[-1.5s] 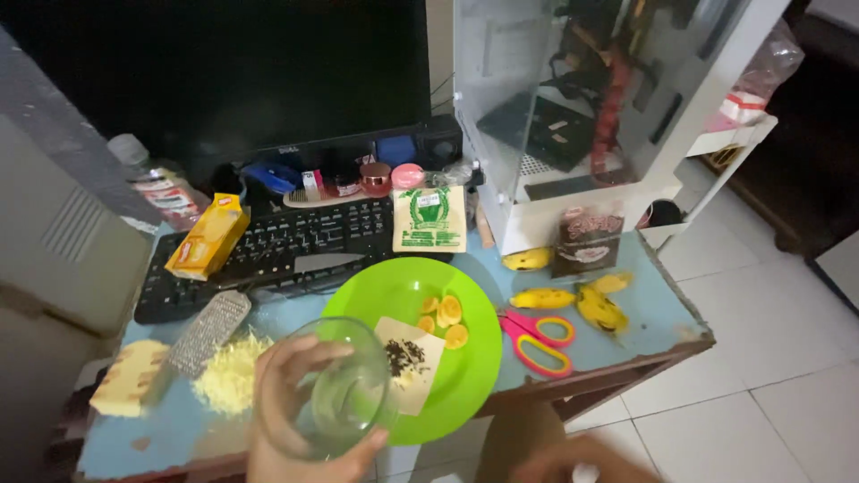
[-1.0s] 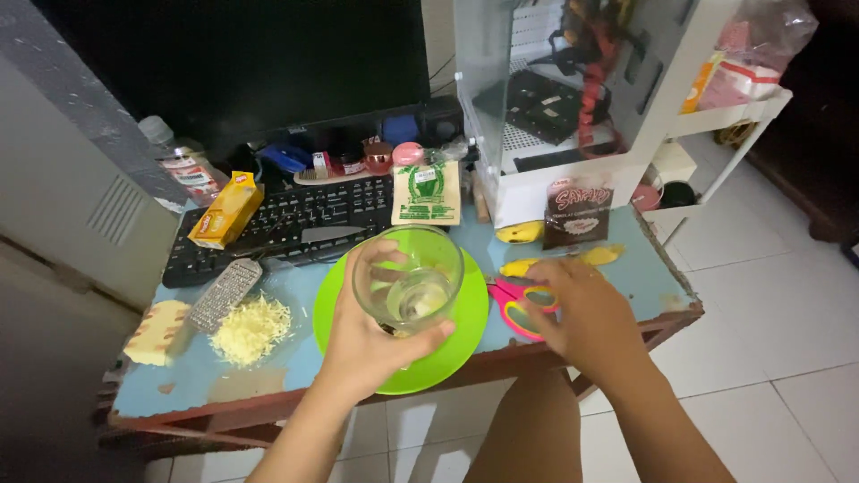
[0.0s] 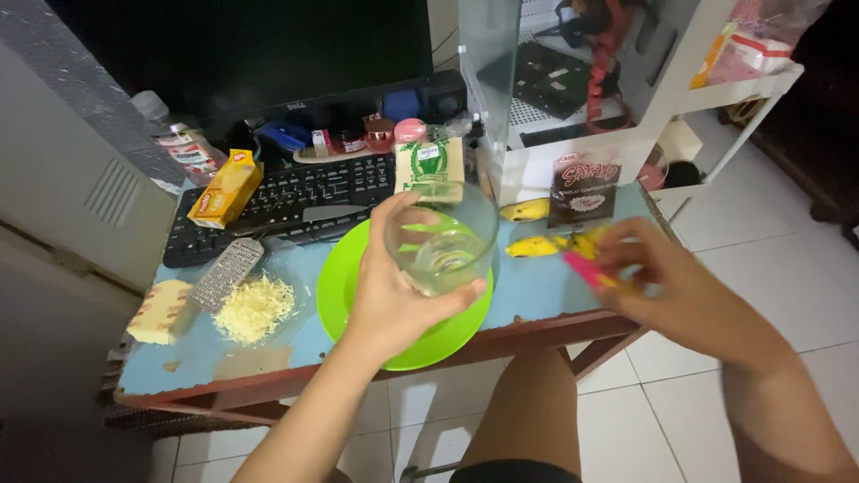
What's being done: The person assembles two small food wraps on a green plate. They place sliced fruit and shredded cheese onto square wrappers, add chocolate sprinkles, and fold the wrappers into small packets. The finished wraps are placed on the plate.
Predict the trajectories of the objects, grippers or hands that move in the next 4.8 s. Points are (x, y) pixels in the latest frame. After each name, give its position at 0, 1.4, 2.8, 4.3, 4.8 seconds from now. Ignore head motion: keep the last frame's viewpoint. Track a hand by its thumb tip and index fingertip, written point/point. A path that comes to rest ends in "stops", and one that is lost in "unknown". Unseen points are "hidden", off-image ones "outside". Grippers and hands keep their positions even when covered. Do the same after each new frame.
clear drinking glass: (442, 241) (498, 191) (497, 226) stops
pink and yellow scissors: (591, 270) (635, 287) stops
yellow banana peel: (534, 247) (539, 248) hidden (594, 274) (594, 274)
left hand: (478, 288)/(420, 195) (527, 232)/(465, 157) (350, 353)/(333, 356) (374, 372)/(371, 346) (374, 369)/(374, 345)
right hand: (599, 293)/(604, 248) (540, 263)/(542, 232) (522, 217)/(521, 210) (439, 376)/(406, 349) (439, 375)/(407, 350)

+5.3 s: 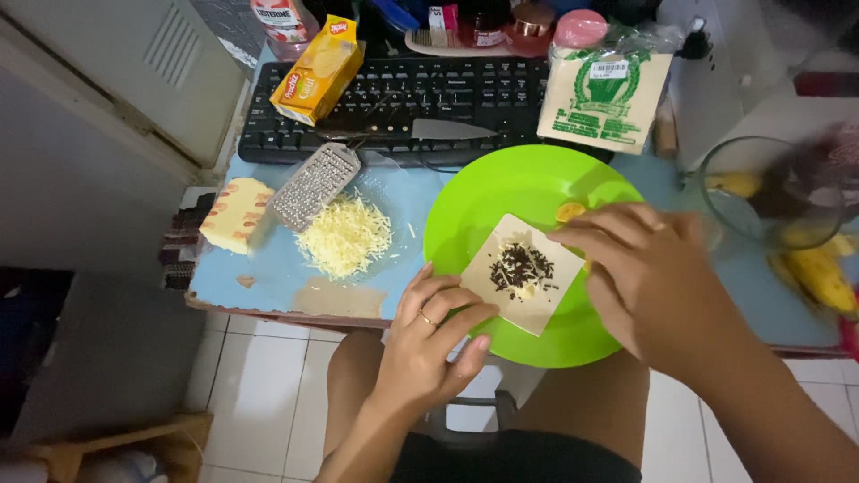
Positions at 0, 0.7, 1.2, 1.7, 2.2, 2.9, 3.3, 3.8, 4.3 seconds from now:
left hand: (487, 335)/(492, 311) (488, 339)/(492, 310) (488, 342)/(494, 314) (486, 342)/(492, 314) (484, 341)/(492, 313) (489, 338)/(495, 312) (487, 337)/(495, 311) (473, 334)/(478, 308) (438, 315)/(441, 283)
right hand: (597, 278)/(559, 236) (545, 254)/(512, 231) (578, 246)/(543, 215) (734, 214)/(744, 225) (715, 233)/(742, 220) (609, 312)/(581, 264) (609, 313)/(583, 262) (603, 301)/(576, 255) (495, 339)/(468, 291)

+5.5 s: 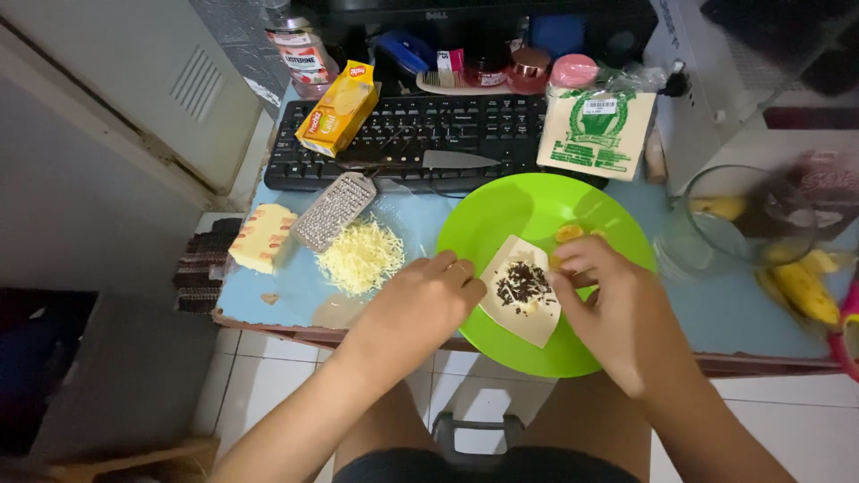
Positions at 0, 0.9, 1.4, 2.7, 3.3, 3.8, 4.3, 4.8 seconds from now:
left hand: (451, 307)/(463, 299) (487, 288)/(497, 270) (512, 280)/(520, 271) (505, 301)/(529, 283) (498, 310)/(528, 292) (496, 310)/(528, 293) (507, 307)/(521, 289) (508, 318)/(526, 303)
right hand: (550, 281)/(562, 258) (536, 300)/(533, 272) (525, 304)/(524, 270) (543, 315)/(533, 291) (555, 339)/(546, 316) (554, 361)/(536, 343) (549, 348)/(532, 321) (564, 332)/(537, 306)

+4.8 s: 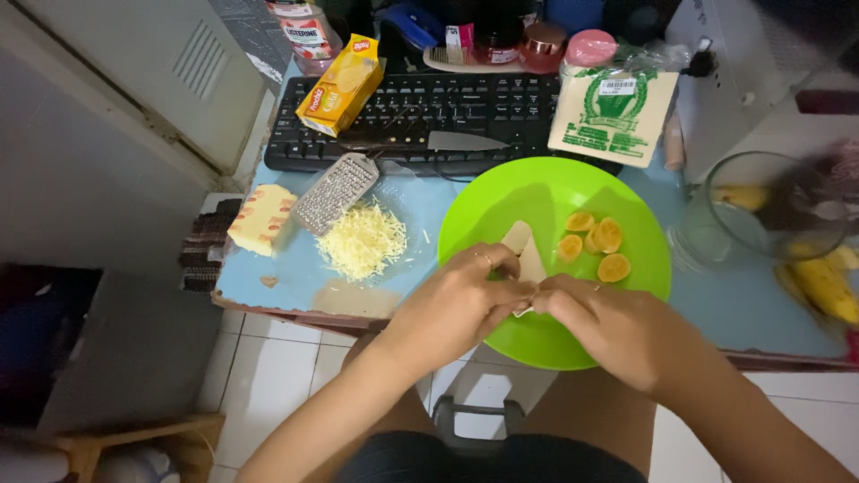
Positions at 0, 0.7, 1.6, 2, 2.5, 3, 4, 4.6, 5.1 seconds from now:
left hand: (514, 309)/(533, 294) (521, 315)/(516, 302) (521, 303)/(510, 296) (516, 303)/(525, 283) (513, 314)/(526, 282) (508, 307)/(524, 278) (504, 270)/(496, 232) (506, 263)/(505, 235) (513, 257)/(507, 232)
right hand: (572, 324)/(544, 297) (551, 307)/(541, 283) (541, 301)/(537, 273) (537, 296)/(547, 271) (544, 298)/(564, 263) (581, 332)/(543, 280) (523, 257)/(534, 231) (528, 268)/(528, 236) (541, 260)/(532, 242)

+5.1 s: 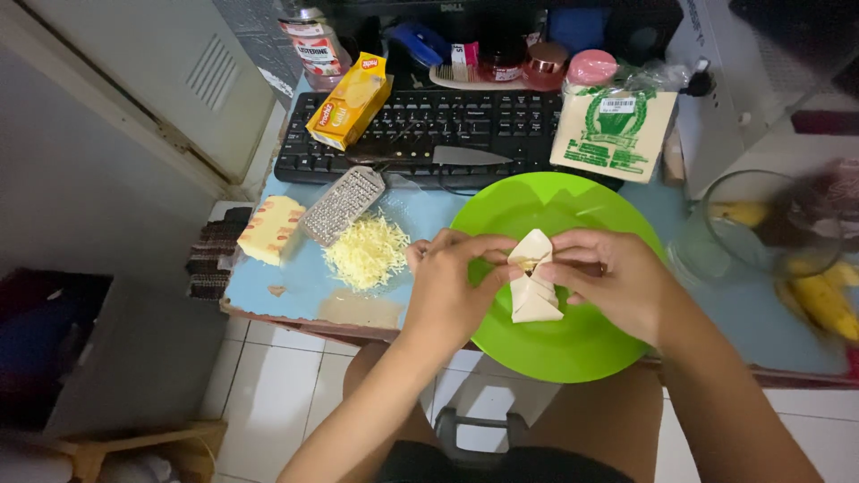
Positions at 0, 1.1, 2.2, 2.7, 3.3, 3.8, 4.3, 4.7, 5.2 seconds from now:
square wrapper with filling: (534, 279) (533, 295) (531, 289) (584, 358) (581, 323) (582, 323) (708, 422) outside hidden
left hand: (518, 271)/(513, 246) (511, 276)/(523, 262) (530, 285)/(538, 260) (545, 400)/(571, 378) (540, 355)/(567, 356) (563, 344)/(556, 307) (665, 410)/(690, 397) outside unknown
right hand: (546, 274)/(537, 256) (557, 285)/(538, 269) (560, 300)/(576, 263) (654, 306)/(580, 318) (611, 321)/(591, 300) (601, 338)/(602, 312) (701, 422)/(735, 402) outside unknown

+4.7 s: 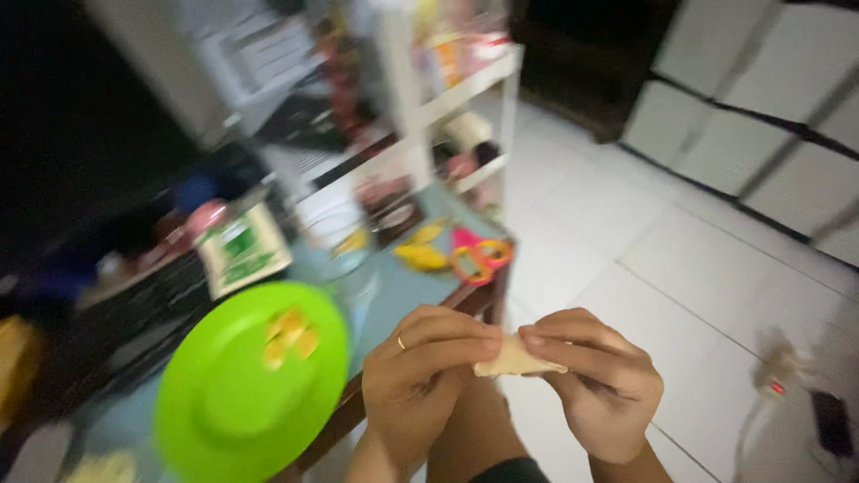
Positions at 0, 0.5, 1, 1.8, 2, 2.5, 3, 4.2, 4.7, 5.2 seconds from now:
square wrapper with filling: (514, 358) (733, 327) (620, 343) (750, 341) (767, 344) (756, 331) (681, 350) (658, 352) (622, 399) (502, 329)
left hand: (476, 354)/(489, 342) (699, 317)/(722, 297) (578, 340)/(601, 323) (661, 346)/(671, 296) (638, 339)/(648, 301) (657, 328)/(672, 300) (677, 347)/(690, 331) (652, 348)/(678, 329) (602, 388)/(636, 387) (456, 343)/(465, 323)
right hand: (524, 361)/(530, 334) (738, 347)/(748, 321) (623, 346)/(642, 330) (764, 361)/(740, 342) (784, 358)/(754, 338) (772, 346)/(741, 330) (673, 342)/(612, 343) (686, 339)/(647, 354) (661, 376)/(605, 359) (526, 324)/(523, 319)

